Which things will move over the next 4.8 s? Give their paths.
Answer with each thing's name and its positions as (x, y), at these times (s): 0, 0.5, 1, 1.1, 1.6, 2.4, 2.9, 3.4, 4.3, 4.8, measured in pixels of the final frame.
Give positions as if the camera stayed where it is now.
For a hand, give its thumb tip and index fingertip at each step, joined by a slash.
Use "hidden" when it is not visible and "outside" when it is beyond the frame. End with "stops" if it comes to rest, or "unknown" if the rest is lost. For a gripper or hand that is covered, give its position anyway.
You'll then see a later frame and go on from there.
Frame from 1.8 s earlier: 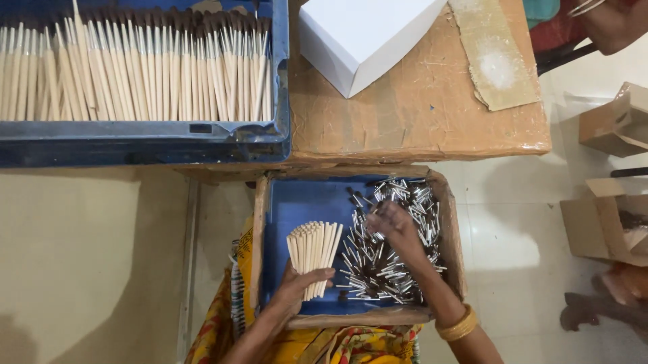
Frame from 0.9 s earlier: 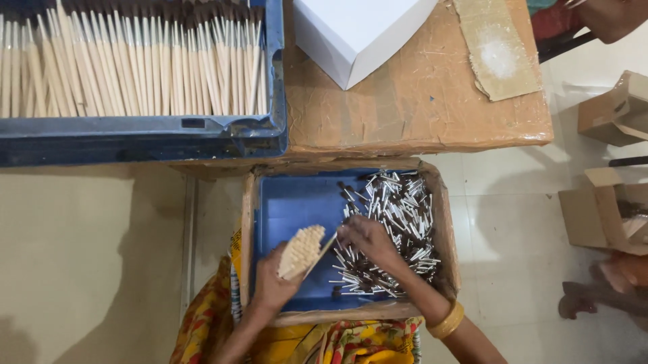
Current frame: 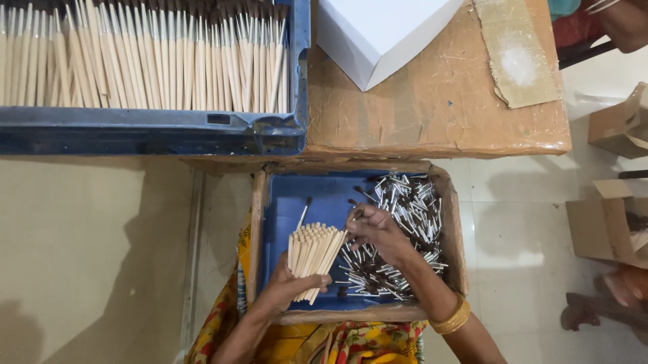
bundle of wooden brush handles: (313, 258) (304, 254) (309, 255) (312, 255) (305, 254) (286, 253) (300, 250) (312, 255) (294, 259) (309, 261)
wooden paintbrush: (332, 257) (281, 232) stops
wooden paintbrush: hidden hidden (328, 257) (331, 257) (327, 264) (314, 243) hidden hidden hidden hidden
left hand: (325, 277)/(325, 255) (308, 266)/(306, 247) (322, 271)/(321, 249) (324, 273)/(324, 249) (324, 270)/(321, 245) (308, 265)/(300, 254) (320, 268)/(315, 246) (325, 274)/(316, 250) (314, 273)/(308, 258) (326, 282)/(321, 255)
right hand: (350, 223)/(350, 223) (358, 213)/(358, 208) (354, 213)/(353, 213) (353, 219)/(352, 220) (346, 226)/(345, 228) (330, 196)/(326, 187) (348, 211)/(345, 212) (345, 227)/(344, 227) (360, 217)/(359, 212) (355, 224)/(351, 226)

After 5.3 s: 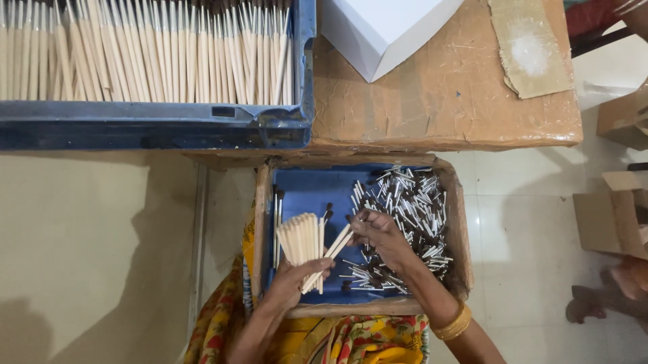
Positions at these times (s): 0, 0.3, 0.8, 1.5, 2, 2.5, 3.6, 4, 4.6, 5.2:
bundle of wooden brush handles: (302, 248) (305, 246) (298, 256) (299, 253) (305, 249) (320, 262) (304, 254) (313, 254) (287, 256) (301, 251)
wooden paintbrush: (332, 254) (341, 246) (323, 223) hidden hidden hidden hidden hidden hidden hidden
wooden paintbrush: hidden hidden hidden (328, 256) (333, 254) (333, 237) hidden hidden hidden hidden
left hand: (327, 263)/(323, 245) (332, 257)/(326, 245) (315, 265)/(306, 249) (324, 264)/(322, 250) (329, 262)/(329, 254) (320, 269)/(320, 253) (324, 267)/(326, 258) (332, 268)/(328, 251) (308, 271)/(300, 260) (327, 263)/(319, 241)
right hand: (354, 225)/(353, 229) (358, 222)/(357, 223) (365, 237)/(361, 227) (364, 216)/(364, 214) (366, 215)/(360, 216) (342, 225)/(346, 227) (359, 220)/(355, 226) (351, 229)/(351, 235) (344, 214)/(341, 208) (355, 217)/(353, 222)

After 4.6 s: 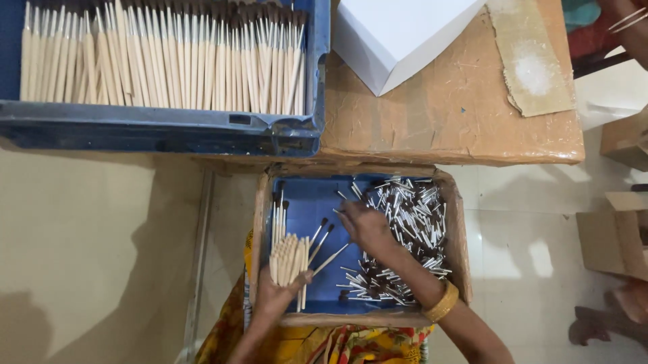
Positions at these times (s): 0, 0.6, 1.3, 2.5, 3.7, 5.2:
bundle of wooden brush handles: (290, 261) (304, 255) (313, 268) (316, 256) (304, 254) (325, 270)
left hand: (311, 276)/(303, 265) (329, 267)/(322, 246) (317, 276)/(315, 259) (331, 274)/(327, 251) (330, 264)/(325, 254) (322, 277)/(320, 256)
right hand: (347, 219)/(344, 214) (358, 223)/(356, 228) (338, 224)/(342, 227) (354, 228)/(354, 233) stops

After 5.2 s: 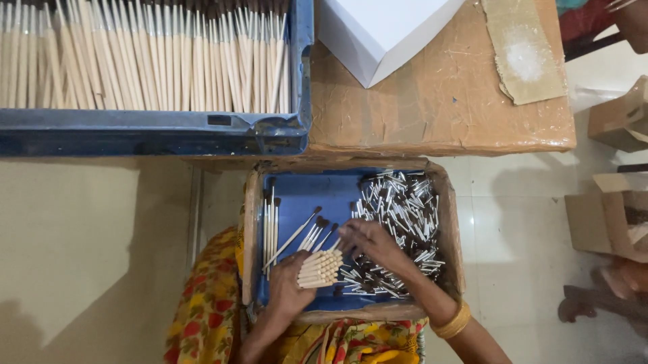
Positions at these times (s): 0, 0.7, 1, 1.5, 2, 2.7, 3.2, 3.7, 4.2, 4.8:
bundle of wooden brush handles: (319, 269) (289, 259) (302, 253) (302, 256) (291, 268) (304, 263) (294, 255) (317, 273) (293, 265) (305, 260)
wooden paintbrush: hidden (312, 256) (326, 257) (333, 254) (322, 264) hidden hidden hidden hidden hidden
left hand: (316, 276)/(313, 255) (313, 265)/(308, 253) (326, 264)/(321, 251) (329, 265)/(326, 255) (307, 282)/(301, 265) (324, 274)/(320, 258) (317, 266)/(317, 258) (308, 279)/(311, 257) (307, 281)/(302, 265) (326, 268)/(321, 251)
right hand: (347, 227)/(348, 227) (356, 208)/(357, 208) (355, 214)/(350, 216) (352, 228)/(350, 233) (343, 226)/(341, 214) (346, 227)/(340, 230) (345, 227)/(343, 232) (339, 233)/(336, 237) (360, 198)/(359, 189) (357, 222)/(351, 223)

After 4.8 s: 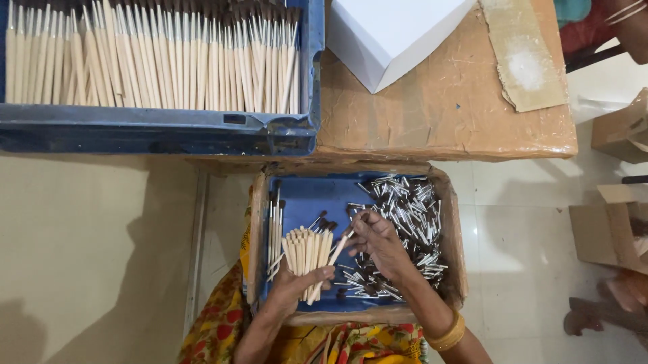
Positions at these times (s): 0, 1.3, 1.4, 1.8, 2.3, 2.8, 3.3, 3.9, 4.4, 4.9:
bundle of wooden brush handles: (307, 261) (293, 256) (297, 255) (301, 254) (298, 270) (300, 254) (327, 279) (297, 254) (310, 251) (295, 256)
wooden paintbrush: hidden hidden hidden hidden hidden (324, 260) (338, 256) hidden hidden hidden
wooden paintbrush: hidden hidden hidden hidden hidden hidden hidden (321, 250) (337, 250) (319, 263)
left hand: (327, 269)/(322, 252) (316, 261)/(317, 255) (319, 261)/(321, 256) (322, 263)/(324, 256) (307, 277)/(300, 264) (323, 260)/(324, 250) (315, 286)/(317, 262) (319, 259)/(317, 249) (334, 258)/(329, 253) (303, 263)/(298, 248)
right hand: (357, 223)/(352, 224) (352, 215)/(350, 215) (352, 220)/(350, 220) (353, 225)/(353, 228) (352, 202)/(354, 198) (358, 214)/(354, 218) (349, 237)/(349, 243) (367, 201)/(368, 198) (359, 221)/(360, 224) (357, 233)/(348, 232)

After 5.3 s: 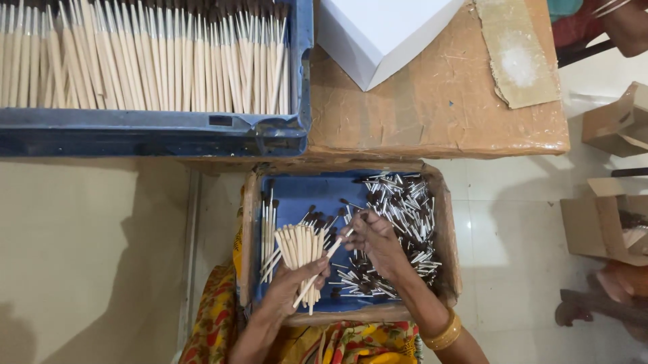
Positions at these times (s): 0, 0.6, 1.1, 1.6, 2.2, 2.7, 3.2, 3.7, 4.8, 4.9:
bundle of wooden brush handles: (301, 259) (323, 266) (292, 260) (321, 272) (287, 265) (296, 259) (286, 270) (291, 259) stops
wooden paintbrush: hidden hidden (312, 256) (331, 249) (314, 261) hidden hidden hidden hidden hidden
wooden paintbrush: hidden hidden hidden hidden hidden (325, 254) (314, 262) hidden hidden hidden
left hand: (323, 262)/(325, 257) (314, 276)/(318, 252) (313, 263)/(308, 256) (317, 274)/(322, 255) (303, 270)/(300, 252) (322, 263)/(319, 258) (300, 279)/(298, 270) (311, 258)/(315, 254) (311, 264)/(315, 258) (316, 264)/(318, 258)
right hand: (357, 222)/(351, 224) (347, 218)/(346, 214) (347, 215)/(347, 212) (342, 235)/(343, 237) (350, 211)/(347, 203) (345, 229)/(346, 230) (341, 216)/(340, 209) (344, 219)/(341, 224) (343, 222)/(339, 224) (343, 227)/(340, 229)

